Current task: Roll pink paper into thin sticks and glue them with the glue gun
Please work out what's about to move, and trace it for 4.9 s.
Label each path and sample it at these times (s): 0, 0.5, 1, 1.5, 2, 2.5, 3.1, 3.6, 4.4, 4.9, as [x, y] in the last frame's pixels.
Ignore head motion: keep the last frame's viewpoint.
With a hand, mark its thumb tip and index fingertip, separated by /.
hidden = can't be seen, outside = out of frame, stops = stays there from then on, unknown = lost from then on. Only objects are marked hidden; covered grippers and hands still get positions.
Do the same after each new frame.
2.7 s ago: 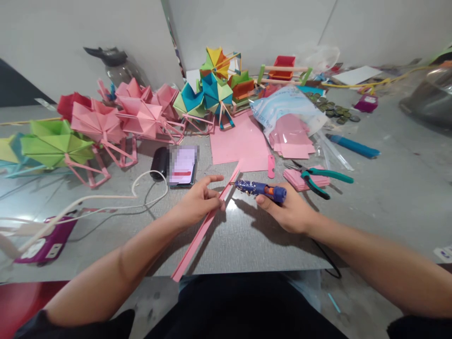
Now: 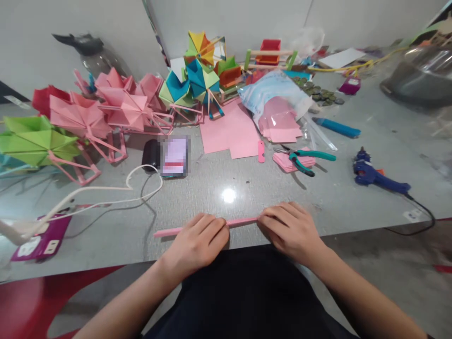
folded pink paper strip: [220, 224] [219, 224] [217, 222] [217, 218] [217, 217] [216, 218] [217, 224] [218, 224] [219, 228] [216, 200]
left hand: [223, 230]/[226, 234] [220, 228]/[228, 227] [220, 223]/[223, 222] [216, 218]/[220, 225] [222, 219]/[230, 215] [238, 233]/[242, 217] [233, 229]/[241, 227] [230, 223]/[235, 230] [232, 226]/[233, 235] [227, 188]/[222, 202]
right hand: [265, 220]/[261, 225] [261, 218]/[260, 217] [259, 215]/[261, 217] [264, 210]/[258, 215] [264, 217]/[252, 215] [256, 228]/[243, 217] [254, 222]/[249, 228] [252, 221]/[250, 227] [254, 222]/[256, 235] [283, 109]/[274, 118]

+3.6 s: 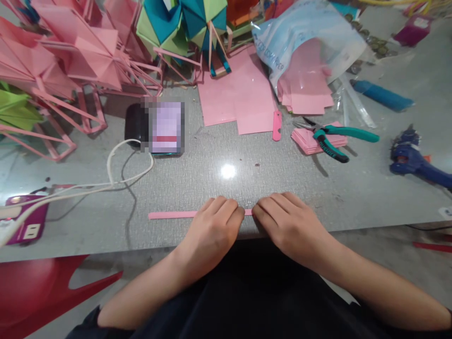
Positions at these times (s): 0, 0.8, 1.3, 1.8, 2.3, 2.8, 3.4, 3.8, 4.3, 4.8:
folded pink paper strip: [220, 213] [220, 218] [220, 193] [222, 190] [216, 194] [217, 185] [217, 178] [216, 181] [210, 183] [208, 185]
left hand: [234, 214]/[239, 220] [237, 217]/[237, 225] [236, 178]/[228, 195] [232, 162]/[227, 168] [236, 169]/[230, 166] [232, 175]/[231, 163] [231, 174]/[233, 158] [232, 174]/[236, 162] [226, 171]/[228, 159] [226, 170]/[228, 158]
right hand: [260, 212]/[257, 217] [262, 214]/[263, 226] [393, 20]/[355, 51] [229, 156]/[240, 167] [227, 161]/[238, 174] [230, 156]/[242, 168] [229, 165]/[236, 166] [232, 163]/[241, 170] [247, 180]/[262, 182] [245, 212]/[237, 188]

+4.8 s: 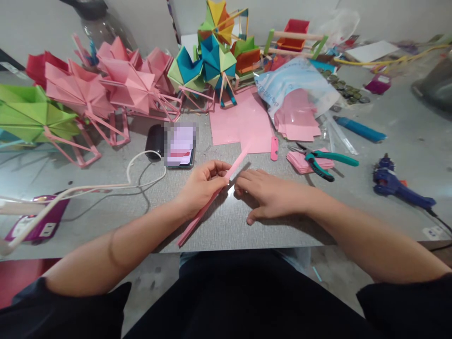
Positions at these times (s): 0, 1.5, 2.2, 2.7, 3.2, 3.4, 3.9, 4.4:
folded pink paper strip: [215, 194] [216, 187] [216, 185] [212, 182] stops
left hand: [231, 181]/[233, 172] [228, 179]/[231, 169] [228, 176]/[230, 166] [223, 169]/[222, 162] stops
right hand: [246, 222]/[240, 199] [243, 220]/[225, 188] [242, 222]/[223, 186] [250, 225]/[225, 183] [241, 223]/[219, 187] [244, 226]/[220, 188] [246, 223]/[221, 186] [234, 191]/[241, 192]

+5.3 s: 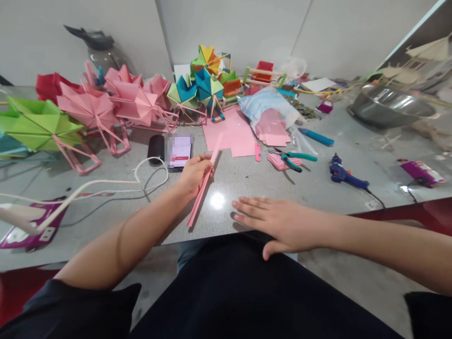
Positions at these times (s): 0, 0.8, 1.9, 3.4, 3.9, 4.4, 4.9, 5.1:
folded pink paper strip: [206, 179] [214, 191] [215, 194] [211, 203] [216, 205] [227, 185] [231, 185] [231, 187]
left hand: [213, 165]/[212, 159] [228, 173]/[227, 168] [231, 175]/[229, 177] [227, 176]/[223, 188] [227, 175]/[224, 186] [225, 167]/[225, 171] [226, 168]/[226, 167] [226, 165]/[225, 166]
right hand: [258, 258]/[237, 219] [228, 156]/[235, 167] [228, 172]/[231, 174] [226, 171]/[234, 177] [229, 169]/[237, 177] [228, 179]/[232, 181] [226, 186]/[233, 183] [226, 186]/[233, 183]

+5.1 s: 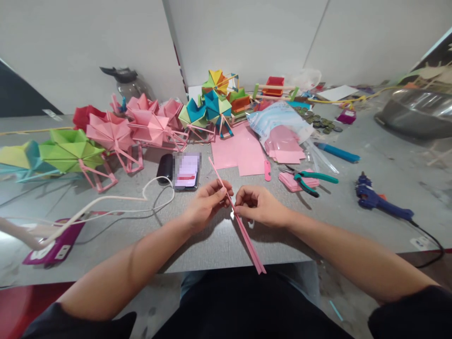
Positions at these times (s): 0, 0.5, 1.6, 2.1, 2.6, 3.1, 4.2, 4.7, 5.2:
folded pink paper strip: [236, 213] [239, 207] [225, 198] [210, 179] [212, 181] [211, 182] [207, 180] [198, 176] [190, 172]
blue hot glue gun: [379, 202] [379, 202] [263, 199] [263, 195] [261, 195] [260, 196] [264, 199] stops
left hand: [231, 189]/[230, 190] [227, 188]/[225, 189] [218, 175]/[215, 180] [206, 174]/[206, 179] [210, 179]/[211, 182] [211, 181]/[213, 184] [206, 179]/[207, 182] [198, 173]/[200, 177] [187, 168]/[190, 172]
right hand: [230, 212]/[238, 208] [365, 191]/[361, 187] [264, 218]/[259, 211] [262, 213]/[259, 207] [262, 211]/[260, 208] [260, 211]/[258, 208] [258, 213]/[265, 209] [259, 213]/[263, 208] [258, 212]/[267, 209]

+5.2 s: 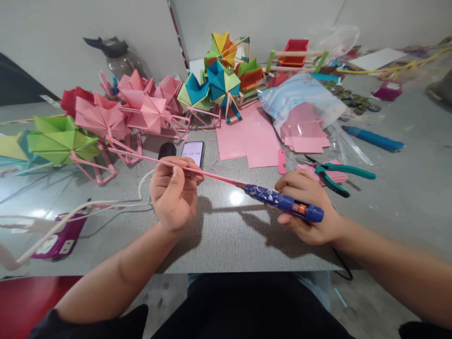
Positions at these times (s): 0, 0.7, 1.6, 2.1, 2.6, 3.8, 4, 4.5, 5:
folded pink paper strip: [187, 169] [177, 165] [147, 152] [190, 159] [226, 214] [231, 233] [234, 243] [236, 245] [235, 247]
blue hot glue gun: [283, 202] [284, 202] [280, 198] outside hidden [451, 239] stops
left hand: [182, 165]/[187, 169] [167, 158]/[172, 164] [132, 145]/[134, 150] [156, 145]/[162, 154] [200, 206]/[191, 206] [173, 231]/[160, 219] [184, 253]/[174, 240] [233, 251]/[242, 252] [241, 255]/[243, 254]
right hand: [273, 219]/[283, 212] [278, 221]/[284, 212] [270, 209]/[284, 211] [409, 240]/[409, 234] unknown

